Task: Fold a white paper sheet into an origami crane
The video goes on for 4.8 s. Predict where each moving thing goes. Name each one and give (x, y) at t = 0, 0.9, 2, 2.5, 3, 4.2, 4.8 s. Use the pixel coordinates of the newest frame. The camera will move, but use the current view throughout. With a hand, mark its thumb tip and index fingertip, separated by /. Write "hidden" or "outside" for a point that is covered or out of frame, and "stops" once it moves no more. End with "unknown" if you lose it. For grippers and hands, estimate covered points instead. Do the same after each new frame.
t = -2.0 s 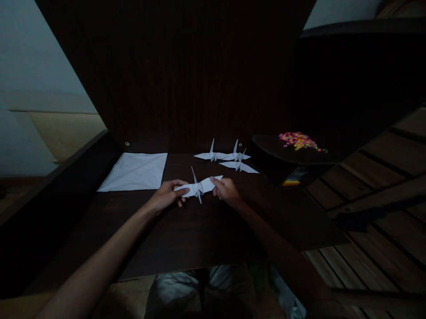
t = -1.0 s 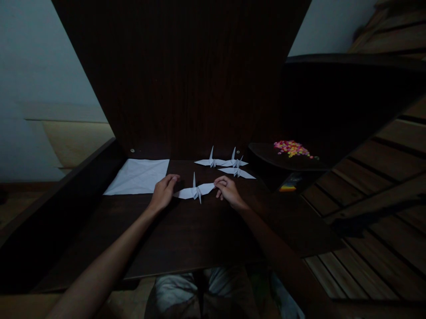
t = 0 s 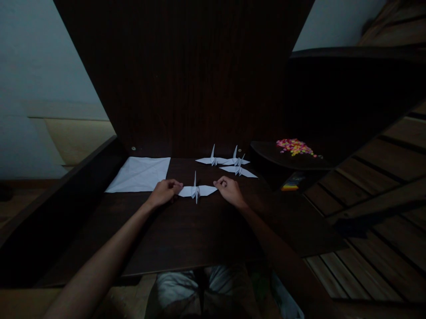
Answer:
white origami crane: (196, 191) (195, 190) (214, 169) stops
white paper sheet: (140, 175) (140, 175) (140, 175) (140, 175) (139, 174) (159, 177) (189, 205)
left hand: (183, 185)/(181, 190) (168, 172)/(168, 184) (171, 174)/(171, 183) (165, 175)/(160, 173) (167, 180)/(153, 180) (132, 181)/(136, 179) (161, 206)/(162, 203)
right hand: (215, 183)/(217, 187) (193, 194)/(197, 195) (217, 169)/(219, 170) (204, 184)/(208, 189) (200, 192)/(205, 200) (206, 178)/(195, 187) (209, 194)/(212, 192)

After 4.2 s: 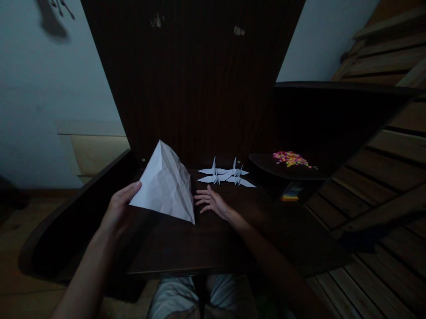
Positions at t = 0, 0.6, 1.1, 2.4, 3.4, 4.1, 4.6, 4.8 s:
white paper sheet: (165, 184) (191, 212) (190, 216) (201, 204) (202, 194) (208, 206) (200, 216) (200, 218)
left hand: (144, 185)/(147, 185) (166, 210)/(167, 209) (178, 205)/(182, 203) (193, 193)/(194, 197) (192, 197)/(192, 197) (182, 201)/(194, 197) (198, 209)/(193, 215) (199, 211)/(188, 218)
right hand: (207, 186)/(197, 195) (210, 200)/(212, 199) (198, 228)/(189, 224) (206, 201)/(205, 201) (208, 199)/(206, 194) (217, 190)/(211, 195) (202, 208)/(199, 198) (200, 205)/(203, 208)

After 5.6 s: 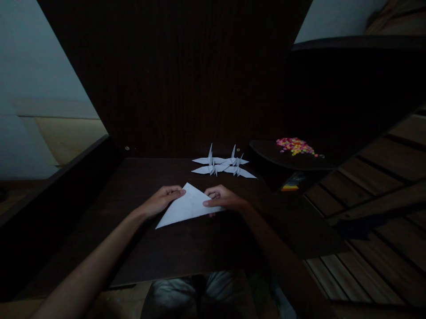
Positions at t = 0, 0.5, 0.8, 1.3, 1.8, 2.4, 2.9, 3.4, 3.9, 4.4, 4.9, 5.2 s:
white paper sheet: (188, 205) (189, 190) (189, 187) (194, 185) (197, 193) (200, 190) (195, 196) (197, 195) (201, 201) (195, 187) (192, 192) (192, 193)
left hand: (188, 194)/(188, 199) (189, 202)/(188, 205) (188, 198)/(188, 202) (197, 199)/(200, 200) (199, 219)/(201, 215) (195, 227)/(201, 214) (194, 196)/(195, 194) (189, 191)/(191, 186) (184, 193)/(190, 190) (187, 190)/(185, 179) (197, 202)/(200, 204) (198, 201)/(199, 210)
right hand: (203, 206)/(202, 203) (212, 184)/(213, 186) (213, 180)/(214, 184) (197, 190)/(199, 201) (213, 177)/(214, 193) (226, 172)/(214, 174) (212, 178)/(205, 184) (200, 194)/(199, 192) (207, 192)/(200, 192) (201, 195)/(200, 181) (202, 191)/(203, 182) (203, 186)/(203, 205)

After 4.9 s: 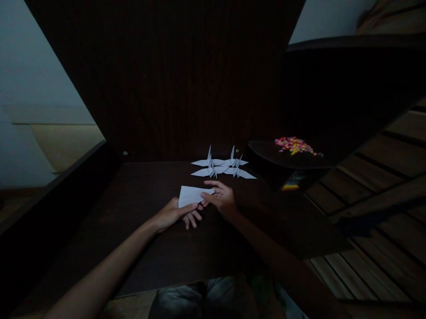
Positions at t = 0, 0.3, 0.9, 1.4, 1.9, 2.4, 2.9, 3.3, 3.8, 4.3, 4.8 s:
white paper sheet: (192, 196) (193, 196) (194, 196) (195, 198) (196, 196) (201, 191) (206, 187) (206, 187) (202, 187) (194, 194) (190, 200)
left hand: (198, 206)/(201, 208) (198, 205)/(200, 214) (200, 205)/(202, 215) (200, 207)/(207, 215) (201, 208)/(207, 211) (201, 206)/(205, 213) (200, 207)/(202, 217) (200, 205)/(199, 218) (199, 207)/(198, 204) (195, 201)/(196, 198) (188, 193)/(190, 193)
right hand: (203, 195)/(203, 185) (204, 190)/(204, 208) (199, 194)/(205, 212) (209, 185)/(208, 207) (206, 188)/(211, 209) (197, 197)/(202, 207) (207, 185)/(210, 204) (208, 185)/(209, 204) (215, 180)/(212, 197) (208, 187)/(207, 202) (205, 189)/(204, 202)

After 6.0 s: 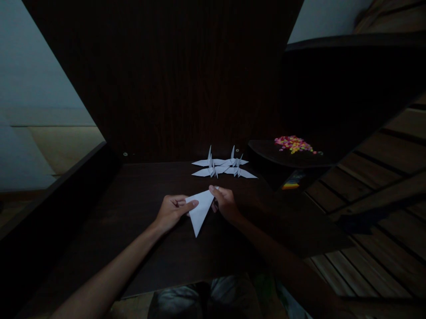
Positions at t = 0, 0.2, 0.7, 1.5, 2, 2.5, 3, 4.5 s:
white paper sheet: (200, 207) (201, 216) (201, 229) (188, 200) (205, 208) (200, 215) (202, 215) (200, 209)
left hand: (198, 203)/(196, 207) (201, 213)/(198, 216) (203, 227)/(204, 233) (186, 191)/(184, 194) (194, 210)/(188, 216) (200, 213)/(196, 218) (201, 212)/(199, 220) (199, 207)/(198, 206)
right hand: (209, 187)/(212, 203) (207, 190)/(212, 208) (201, 197)/(212, 211) (197, 205)/(201, 209) (212, 185)/(217, 195) (200, 201)/(207, 204) (202, 198)/(207, 204) (199, 201)/(199, 207)

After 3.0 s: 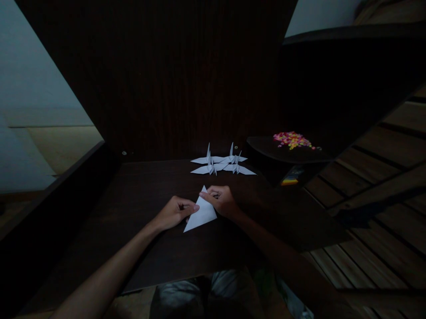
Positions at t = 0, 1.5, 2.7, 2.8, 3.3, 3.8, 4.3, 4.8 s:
white paper sheet: (202, 212) (199, 206) (191, 200) (190, 200) (197, 204) (192, 210) (190, 203) (187, 205)
left hand: (200, 208)/(199, 216) (198, 204)/(197, 202) (189, 192)/(187, 192) (189, 191)/(186, 192) (192, 192)/(189, 193) (193, 194)/(188, 195) (186, 190)/(186, 192) (180, 204)/(183, 194)
right hand: (201, 194)/(206, 201) (198, 198)/(199, 204) (200, 197)/(197, 190) (199, 197)/(196, 189) (193, 204)/(190, 203) (192, 208)/(189, 208) (198, 199)/(192, 198) (201, 197)/(196, 196)

